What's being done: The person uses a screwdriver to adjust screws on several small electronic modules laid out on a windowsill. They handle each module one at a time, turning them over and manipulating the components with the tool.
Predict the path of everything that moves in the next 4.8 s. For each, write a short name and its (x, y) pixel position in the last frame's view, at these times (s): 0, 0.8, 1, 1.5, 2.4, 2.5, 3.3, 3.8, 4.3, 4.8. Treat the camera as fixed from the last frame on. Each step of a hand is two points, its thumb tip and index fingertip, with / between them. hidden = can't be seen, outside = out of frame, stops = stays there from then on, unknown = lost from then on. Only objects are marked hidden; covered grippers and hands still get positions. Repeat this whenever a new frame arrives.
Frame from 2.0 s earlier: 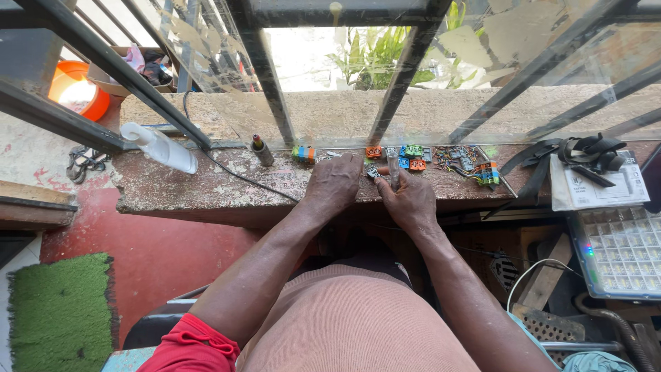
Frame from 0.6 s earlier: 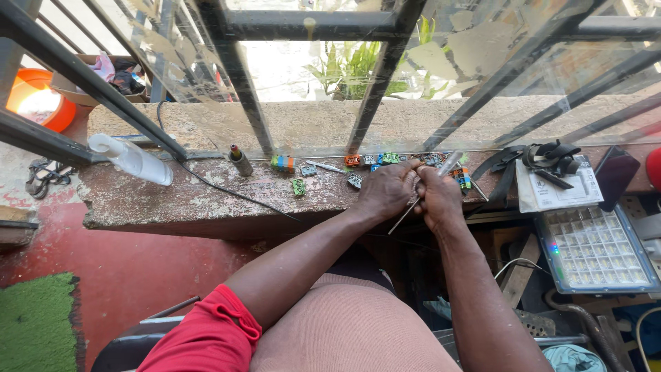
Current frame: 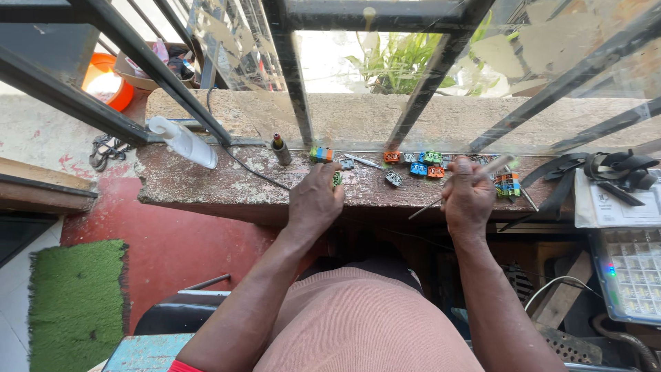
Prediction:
clear-handled screwdriver: (465, 185) (419, 171) (424, 166) (420, 167) (419, 168) (417, 169) (411, 164) (391, 160) (417, 166) (413, 167)
green terminal module: (337, 180) (360, 183) (364, 182) (363, 180) (366, 183) (368, 184) (369, 181) (370, 178) stops
left hand: (336, 188)/(336, 167) (370, 192)/(360, 172) (368, 195)/(363, 165) (352, 189)/(354, 168) (353, 190)/(362, 169) (357, 186)/(368, 172) (363, 189)/(367, 172) (363, 189)/(366, 172) (358, 186)/(359, 168) (352, 179)/(352, 187)
right hand: (460, 159)/(451, 170) (398, 175)/(409, 174) (403, 169)/(409, 169) (416, 162)/(417, 151) (416, 162)/(414, 160) (417, 161)/(413, 161) (399, 162)/(398, 161) (374, 162)/(380, 162) (409, 161)/(409, 158) (398, 161)/(401, 158)

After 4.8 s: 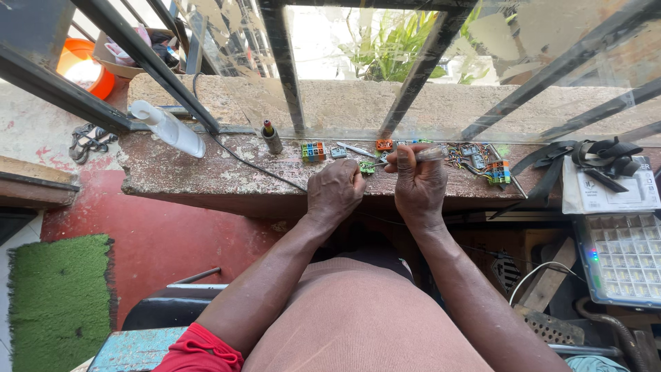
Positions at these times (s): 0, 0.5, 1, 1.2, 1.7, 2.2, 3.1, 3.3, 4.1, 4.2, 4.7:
clear-handled screwdriver: (415, 158) (415, 157) (413, 159) (413, 159) (430, 161) (379, 163) (421, 157) stops
left hand: (353, 171)/(353, 180) (350, 182)/(348, 187) (363, 178)/(356, 179) (359, 173)/(355, 183) (353, 175)/(352, 180) (355, 173)/(352, 179) (347, 176)/(349, 160) (378, 185)/(361, 162) (365, 180)/(364, 154) (363, 185)/(360, 156) (363, 180)/(358, 176)
right hand: (400, 152)/(403, 149) (401, 150)/(403, 148) (393, 152)/(397, 151) (396, 151)/(400, 149) (422, 151)/(421, 150) (357, 160)/(372, 162) (406, 147)/(409, 150) (395, 151)/(400, 153) (409, 149)/(408, 150) (405, 156)/(410, 149) (408, 159)/(415, 147)

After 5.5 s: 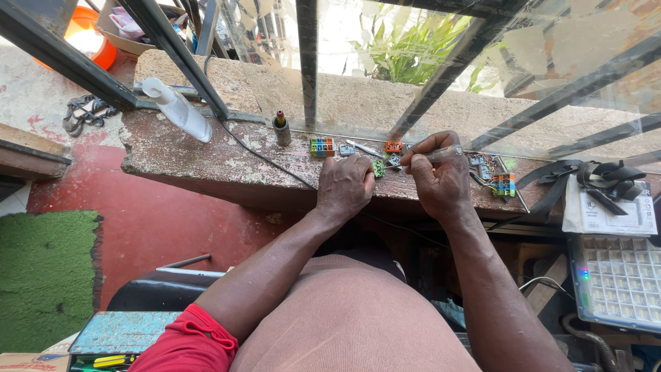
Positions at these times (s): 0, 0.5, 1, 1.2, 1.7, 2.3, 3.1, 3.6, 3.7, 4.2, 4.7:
clear-handled screwdriver: (426, 158) (422, 141) (422, 142) (421, 157) (420, 133) (417, 168) (424, 157) (432, 152) (435, 153) (441, 159) (453, 202)
left hand: (371, 173)/(369, 174) (370, 173)/(368, 177) (364, 175)/(367, 173) (365, 172)/(366, 173) (363, 172)/(366, 176) (366, 175)/(369, 167) (355, 169)/(371, 165) (353, 174)/(358, 169) (352, 172)/(357, 160) (384, 182)/(379, 160) (396, 178)/(395, 149)
right hand: (418, 157)/(422, 149) (414, 138)/(412, 139) (411, 137)/(414, 131) (408, 155)/(405, 165) (411, 130)/(411, 125) (408, 167)/(403, 162) (425, 145)/(424, 148) (439, 129)/(433, 132) (441, 132)/(435, 135) (465, 139)/(458, 131) (435, 160)/(433, 168)

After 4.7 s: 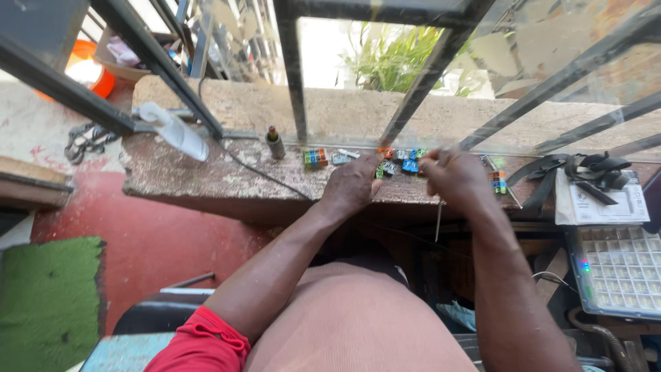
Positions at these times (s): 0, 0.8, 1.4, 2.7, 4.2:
clear-handled screwdriver: (441, 202) hidden hidden hidden (374, 176)
left hand: (386, 182)/(382, 154) (341, 178)/(337, 167) (343, 176)/(343, 164) (341, 179)/(338, 158) (348, 156)/(346, 147)
right hand: (421, 162)/(420, 170) (357, 172)/(363, 171) (398, 171)/(405, 184) (373, 183)/(383, 188) (381, 178)/(389, 174)

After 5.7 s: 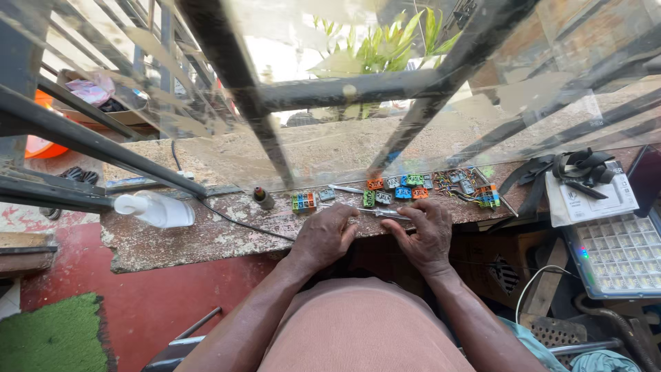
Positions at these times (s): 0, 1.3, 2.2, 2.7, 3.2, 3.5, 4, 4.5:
clear-handled screwdriver: (384, 213) (383, 223) (383, 223) (383, 223) (382, 227) (393, 241) stops
left hand: (356, 230)/(354, 215) (373, 217)/(368, 203) (380, 218)/(371, 208) (381, 213)/(377, 201) (346, 236)/(343, 227) (367, 225)/(364, 214) (374, 213)/(369, 208) (376, 224)/(368, 210)
right hand: (385, 225)/(400, 211) (422, 224)/(422, 217) (430, 227)/(430, 222) (422, 224)/(425, 218) (392, 242)/(403, 226) (399, 229)/(405, 220) (391, 223)/(397, 211) (406, 224)/(404, 215)

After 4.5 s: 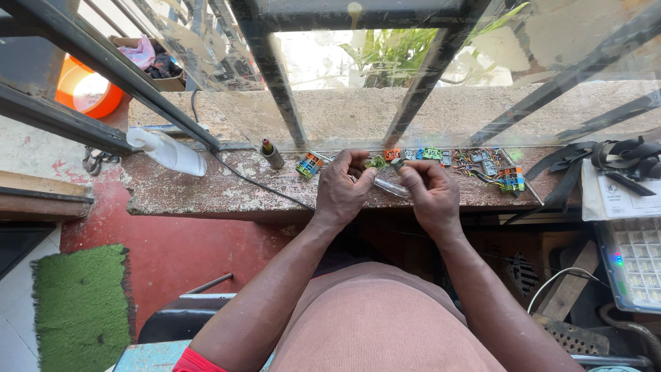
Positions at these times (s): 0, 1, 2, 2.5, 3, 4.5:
green terminal module: (376, 162) (368, 178) (367, 178) (369, 176) stops
grey terminal module: (398, 163) (377, 178) stops
left hand: (373, 171)/(367, 157) (360, 168)/(368, 166) (364, 189)/(364, 169) (363, 189)/(363, 145) (368, 189)/(363, 146) (363, 184)/(362, 163)
right hand: (405, 171)/(405, 164) (388, 176)/(383, 173) (386, 176)/(382, 174) (388, 173)/(387, 174) (390, 173)/(387, 174) (383, 178)/(380, 169)

